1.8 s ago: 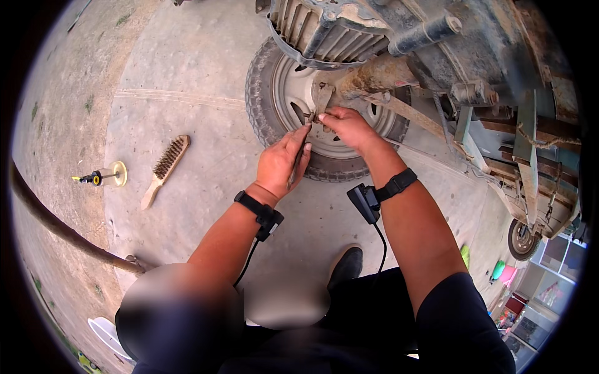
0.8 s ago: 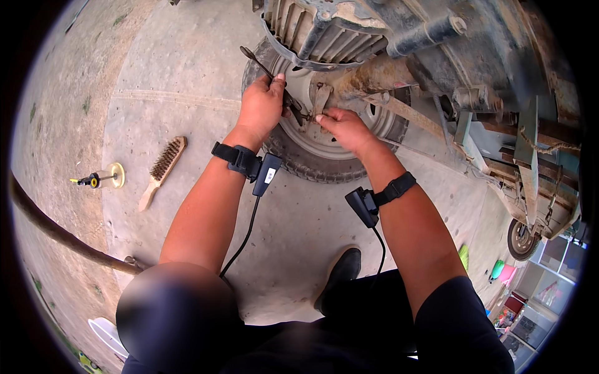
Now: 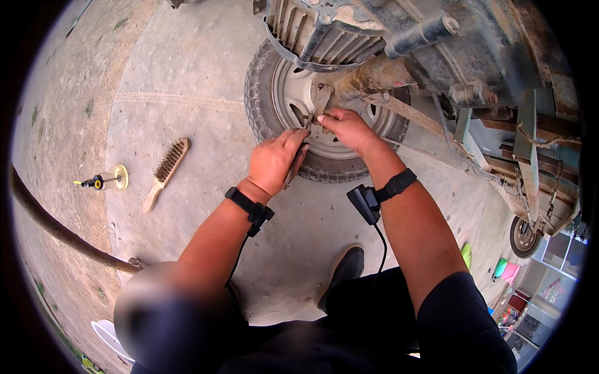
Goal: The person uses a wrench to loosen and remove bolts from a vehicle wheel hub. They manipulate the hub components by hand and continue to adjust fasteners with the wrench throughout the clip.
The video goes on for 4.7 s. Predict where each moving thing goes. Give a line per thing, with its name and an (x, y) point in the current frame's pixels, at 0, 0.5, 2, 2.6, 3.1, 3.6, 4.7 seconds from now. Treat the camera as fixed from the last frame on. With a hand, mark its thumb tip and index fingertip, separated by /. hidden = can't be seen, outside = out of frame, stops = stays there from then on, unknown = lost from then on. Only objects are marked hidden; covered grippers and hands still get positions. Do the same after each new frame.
dark open-end wrench: (299, 154) (298, 91) (297, 155) (295, 118) (300, 91) (280, 101) (293, 95)
left hand: (305, 146)/(307, 133) (308, 88)/(303, 101) (303, 142)/(305, 133) (312, 120)/(301, 116) (309, 86)/(302, 100) (293, 110)/(285, 108) (306, 104)/(296, 108)

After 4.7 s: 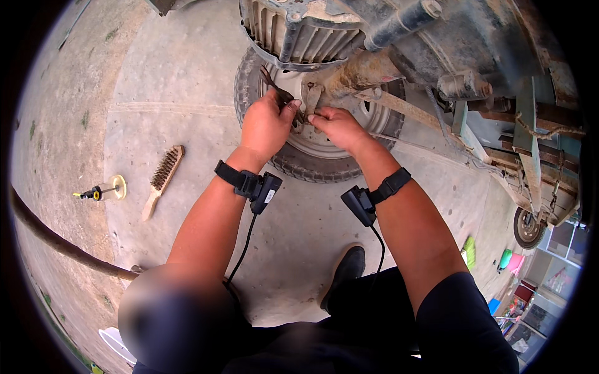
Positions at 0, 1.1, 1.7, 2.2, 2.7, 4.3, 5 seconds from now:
dark open-end wrench: (283, 96) (285, 151) (289, 103) (283, 91) (277, 144) (278, 92) (284, 132)
left hand: (296, 105)/(287, 108) (296, 141)/(290, 132) (301, 114)/(290, 111) (293, 88)/(289, 101) (291, 133)/(284, 123) (285, 86)/(281, 96) (297, 129)/(294, 120)

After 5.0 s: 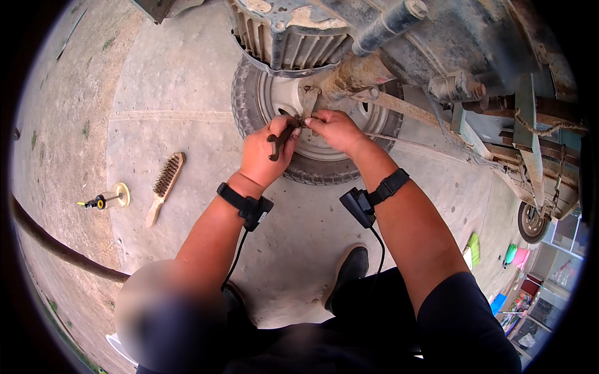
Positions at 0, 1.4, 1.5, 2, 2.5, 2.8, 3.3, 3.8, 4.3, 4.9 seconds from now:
dark open-end wrench: (283, 137) (266, 126) (272, 138) (283, 141) (289, 99) (285, 97) (268, 140) (283, 126) (290, 99) (279, 99)
left hand: (296, 132)/(292, 124) (283, 129)/(278, 122) (288, 133)/(282, 125) (296, 133)/(291, 125) (297, 99)/(291, 108) (293, 92)/(291, 105) (286, 131)/(279, 122) (296, 127)/(294, 118) (299, 100)/(293, 112) (285, 99)/(284, 107)

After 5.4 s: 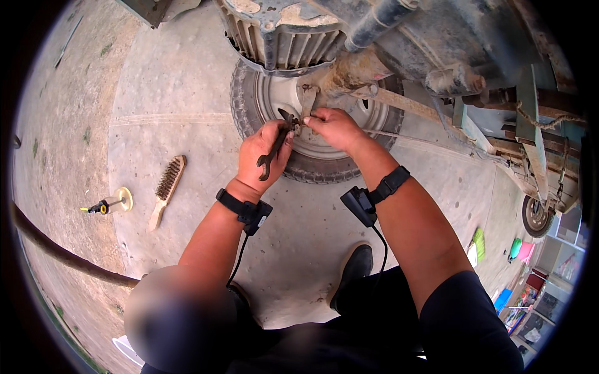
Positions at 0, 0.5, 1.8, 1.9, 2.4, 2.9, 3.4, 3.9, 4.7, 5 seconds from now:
dark open-end wrench: (275, 148) (276, 128) (261, 98) (259, 112) (275, 136) (288, 98) (277, 96) (271, 138) (287, 98) (283, 97)
left hand: (289, 133)/(284, 127) (292, 126)/(288, 119) (275, 108)/(271, 107) (276, 119)/(272, 114) (292, 128)/(288, 121) (296, 99)/(289, 109) (283, 92)/(279, 99) (287, 130)/(281, 122) (294, 99)/(286, 105) (289, 94)/(284, 106)

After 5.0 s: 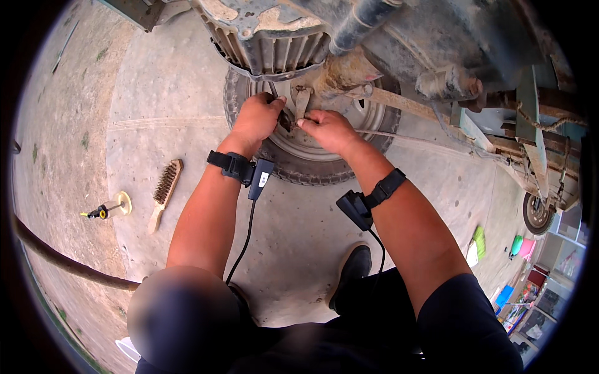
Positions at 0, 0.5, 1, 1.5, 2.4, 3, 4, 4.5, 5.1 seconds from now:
dark open-end wrench: (277, 98) (252, 131) (276, 143) (280, 99) (273, 158) (280, 161) (278, 99) (260, 107) (243, 184)
left hand: (283, 95)/(279, 108) (275, 127)/(270, 121) (290, 134)/(283, 126) (288, 100)/(284, 112) (285, 142)/(280, 134) (285, 145)/(287, 136) (283, 97)/(274, 102) (266, 121)/(261, 121) (250, 150)/(243, 145)

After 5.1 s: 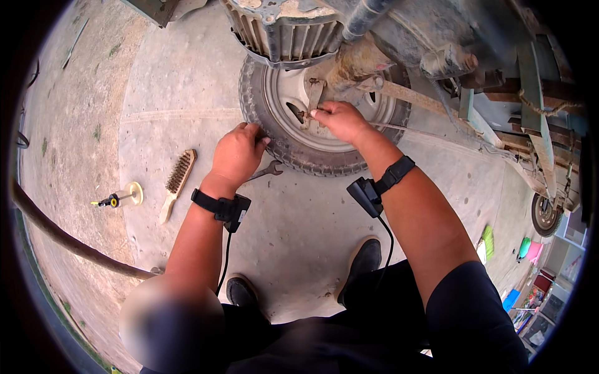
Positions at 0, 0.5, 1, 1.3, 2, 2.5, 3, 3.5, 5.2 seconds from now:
left hand: (264, 142)/(257, 137) (304, 108)/(301, 116) (303, 105)/(302, 118) (303, 108)/(300, 114) (303, 108)/(301, 118) (302, 107)/(301, 119) (302, 105)/(301, 116) (303, 107)/(300, 116) (301, 106)/(304, 112)
right hand: (311, 113)/(315, 114) (312, 114)/(317, 115) (311, 113)/(315, 116) (308, 103)/(316, 116) (305, 102)/(328, 106) (327, 98)/(349, 107) (333, 117)/(341, 122) (332, 112)/(346, 113) (310, 108)/(352, 98)

